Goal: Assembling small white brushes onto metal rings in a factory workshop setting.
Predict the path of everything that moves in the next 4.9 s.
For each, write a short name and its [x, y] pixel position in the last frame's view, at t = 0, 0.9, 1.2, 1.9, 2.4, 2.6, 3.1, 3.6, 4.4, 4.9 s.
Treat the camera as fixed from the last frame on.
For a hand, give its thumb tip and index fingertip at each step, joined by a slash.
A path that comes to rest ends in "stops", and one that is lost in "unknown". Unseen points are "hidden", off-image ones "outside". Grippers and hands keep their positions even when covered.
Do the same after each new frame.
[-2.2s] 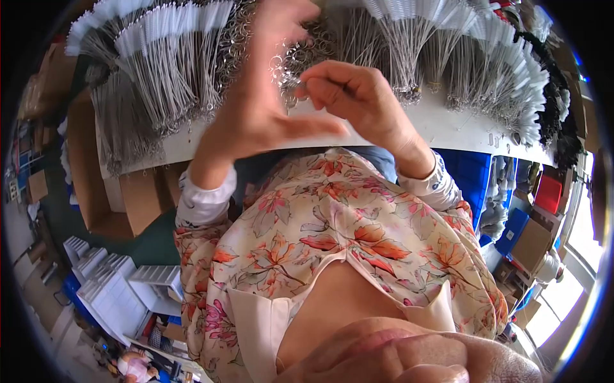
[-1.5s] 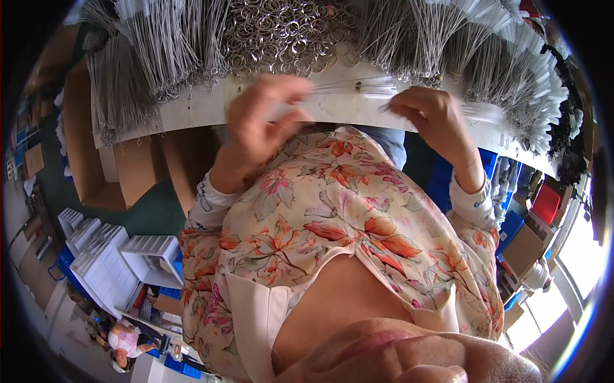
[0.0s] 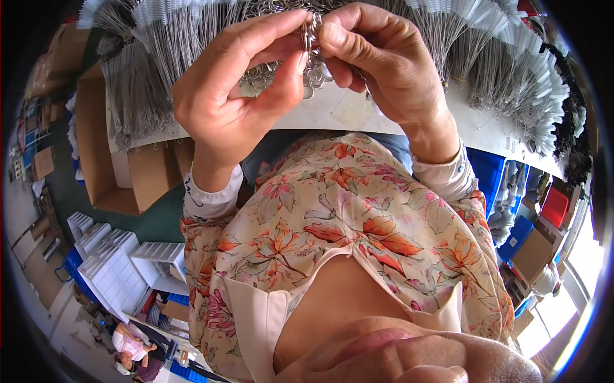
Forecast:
bunch of white brushes on a metal ring: [312, 59] [331, 41] [332, 28] [319, 79] [184, 180] [157, 222] [239, 171] hidden hidden hidden
bunch of white wire brushes: [353, 69] [395, 72] [389, 57] [329, 82] [181, 193] [157, 221] [240, 169] hidden hidden hidden
left hand: [283, 51]/[281, 13] outside [328, 7]/outside [278, 12]/[294, 13] [61, 216]/[72, 197] [124, 205]/[133, 196] [263, 154]/[261, 149] [110, 159]/[108, 153] unknown
right hand: [328, 31]/[318, 41] [359, 30]/[339, 30] [358, 19]/[339, 18] [326, 42]/[313, 36] [297, 82]/[294, 72] [293, 117]/[289, 112] [288, 128]/[284, 123] [288, 98]/[283, 93] outside outside

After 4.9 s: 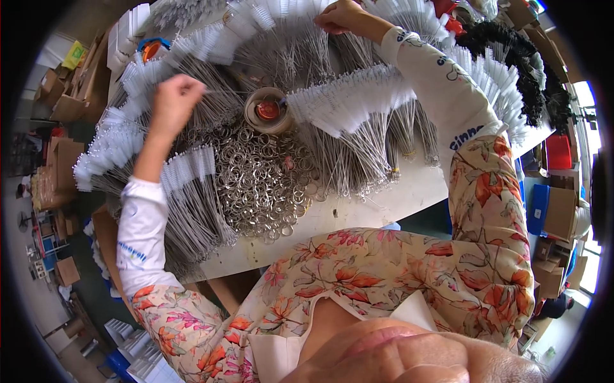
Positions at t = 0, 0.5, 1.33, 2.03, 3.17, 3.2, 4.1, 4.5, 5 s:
bunch of white wire brushes: hidden [205, 179] [211, 199] [221, 200] [227, 203] [226, 205] [225, 175] [228, 240] [412, 194]
left hand: [201, 84]/[199, 85] [232, 214]/[241, 220] [221, 215]/[245, 222] [233, 217]/[252, 224] [237, 223]/[254, 230] [237, 223]/[254, 230] [219, 186]/[234, 170] [255, 224]/[248, 222] [324, 238]/[321, 228]
right hand: [312, 18]/[323, 25] outside [439, 25]/[448, 30] [419, 9]/[424, 11] [342, 26]/[336, 16] [341, 26]/[335, 16] [209, 133]/[220, 168] [312, 186]/[295, 176] [349, 211]/[352, 203]

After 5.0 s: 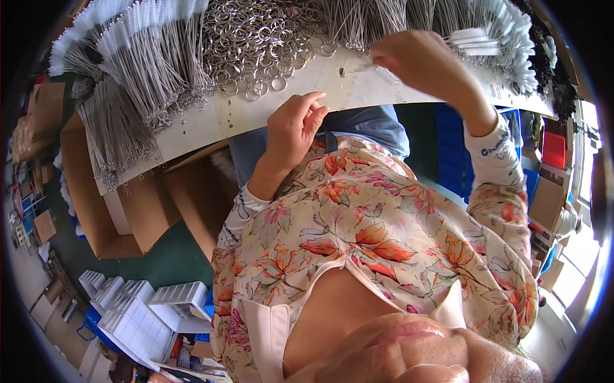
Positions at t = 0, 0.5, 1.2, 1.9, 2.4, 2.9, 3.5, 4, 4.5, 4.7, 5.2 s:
bunch of white wire brushes: [446, 46] [397, 123] [361, 87] [374, 70] [324, 73] [315, 78] [319, 86] [336, 98] [357, 80] [349, 76] [336, 78]
metal split ring: hidden hidden [318, 58] [306, 71] [306, 62] [292, 64] [292, 60] [298, 67] [284, 86] [281, 92] [281, 98]
left hand: [325, 112]/[323, 96] [342, 100]/[340, 90] [294, 58]/[310, 51] [306, 75]/[302, 50] [298, 66]/[304, 37] [282, 69]/[289, 45] [288, 69]/[291, 43] [287, 73]/[294, 49] [220, 37]/[212, 25] [196, 33]/[183, 42] [170, 11]/[166, 20]
right hand: [367, 62]/[370, 59] [360, 107]/[357, 120] [332, 82]/[329, 74] [326, 96]/[320, 86] [325, 59]/[312, 69] [310, 71]/[301, 67] [309, 62]/[305, 66] [310, 64]/[306, 70] [302, 85]/[298, 81] [298, 92]/[295, 89] outside

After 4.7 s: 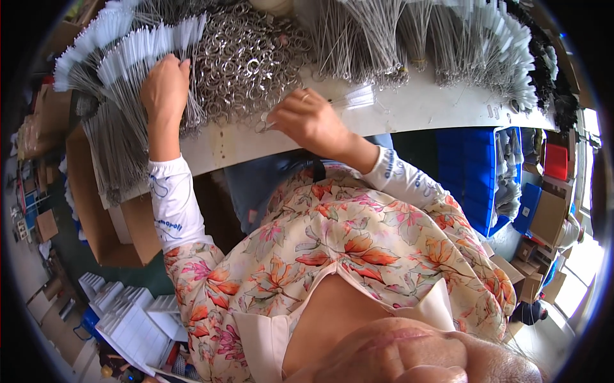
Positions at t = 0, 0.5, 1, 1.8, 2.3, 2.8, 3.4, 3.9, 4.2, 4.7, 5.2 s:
bunch of white wire brushes: [334, 103] [320, 105] [320, 105] [320, 105] [320, 105] [320, 105] [320, 105] [320, 105] [320, 105] [320, 105] [301, 112]
metal split ring: [264, 123] [264, 129] [264, 129] [264, 129] [264, 129] [264, 129] hidden hidden hidden hidden [240, 120]
bunch of white wire brushes: hidden hidden hidden hidden hidden [93, 132] [234, 39] [313, 132] [314, 106] [332, 151] [303, 128]
left hand: [185, 60]/[174, 68] [157, 40]/[155, 49] [114, 147]/[109, 151] [107, 159]/[109, 160] [99, 160]/[100, 153] [99, 153]/[105, 147] [268, 73]/[273, 48] [318, 104]/[323, 90] [309, 140]/[241, 35] [312, 162]/[301, 151] [244, 121]/[238, 124]
right hand: [281, 122]/[277, 119] [393, 4]/outside [527, 25]/[521, 19] [459, 62]/[461, 64] [506, 74]/[501, 75] [547, 100]/[541, 94] [411, 4]/[394, 1] [337, 51]/[314, 51] [297, 101]/[286, 105] [313, 153]/[313, 162] [285, 128]/[285, 124]

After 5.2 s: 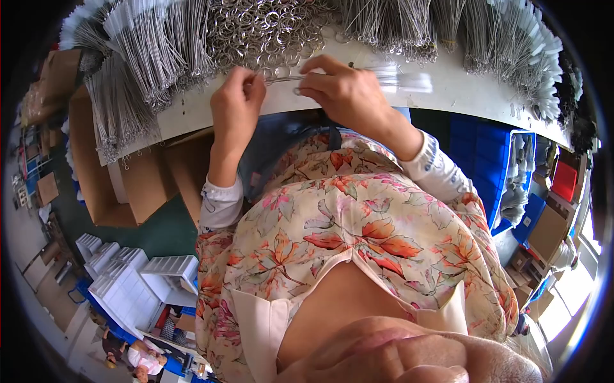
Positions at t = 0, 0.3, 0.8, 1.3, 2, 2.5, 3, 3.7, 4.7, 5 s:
bunch of white wire brushes: [331, 77] [325, 82] [308, 97] [318, 101] [277, 106] [265, 112] [235, 115] [247, 125] [240, 141] [244, 130]
metal split ring: [261, 77] [256, 74] [281, 87] [291, 65] [275, 71] [253, 82] [234, 72] hidden hidden hidden
bunch of white wire brushes: [331, 94] [325, 93] [323, 109] [318, 73] [307, 85] [281, 106] [285, 108] [294, 101] [298, 100] [300, 101]
left hand: [264, 78]/[257, 82] [244, 68]/[244, 56] [270, 87]/[280, 65] [277, 70]/[281, 38] [260, 75]/[275, 70] [228, 98]/[236, 82] [201, 66]/[211, 62] [240, 99]/[246, 86] [239, 127]/[242, 115] [218, 115]/[216, 100]
right hand: [311, 91]/[312, 87] [304, 90]/[302, 85] [313, 108]/[311, 112] [305, 65]/[297, 66] [295, 86]/[290, 78] [260, 93]/[254, 89] [235, 81]/[235, 76] [244, 77]/[252, 83] [250, 85]/[256, 88] [251, 89]/[266, 96]

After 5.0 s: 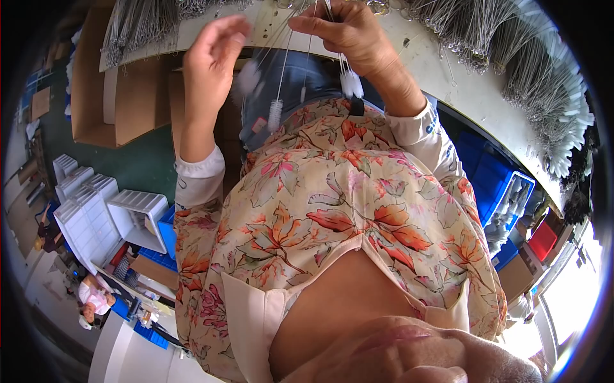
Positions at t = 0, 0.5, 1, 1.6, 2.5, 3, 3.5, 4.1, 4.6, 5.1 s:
bunch of white wire brushes: [269, 62] [296, 51] [274, 61] [203, 127] [245, 104] hidden hidden hidden hidden hidden
metal split ring: hidden hidden [279, 34] [196, 157] hidden hidden hidden hidden hidden hidden
bunch of white wire brushes: [342, 53] [334, 57] [288, 53] [203, 127] [245, 104] hidden hidden hidden hidden hidden
left hand: [247, 38]/[251, 23] [277, 58]/[285, 52] [260, 70]/[269, 61] [217, 128]/[192, 107] [272, 105]/[263, 96] unknown
right hand: [295, 23]/[308, 35] [288, 25]/[312, 42] [265, 55]/[281, 54] [211, 157]/[198, 153] unknown

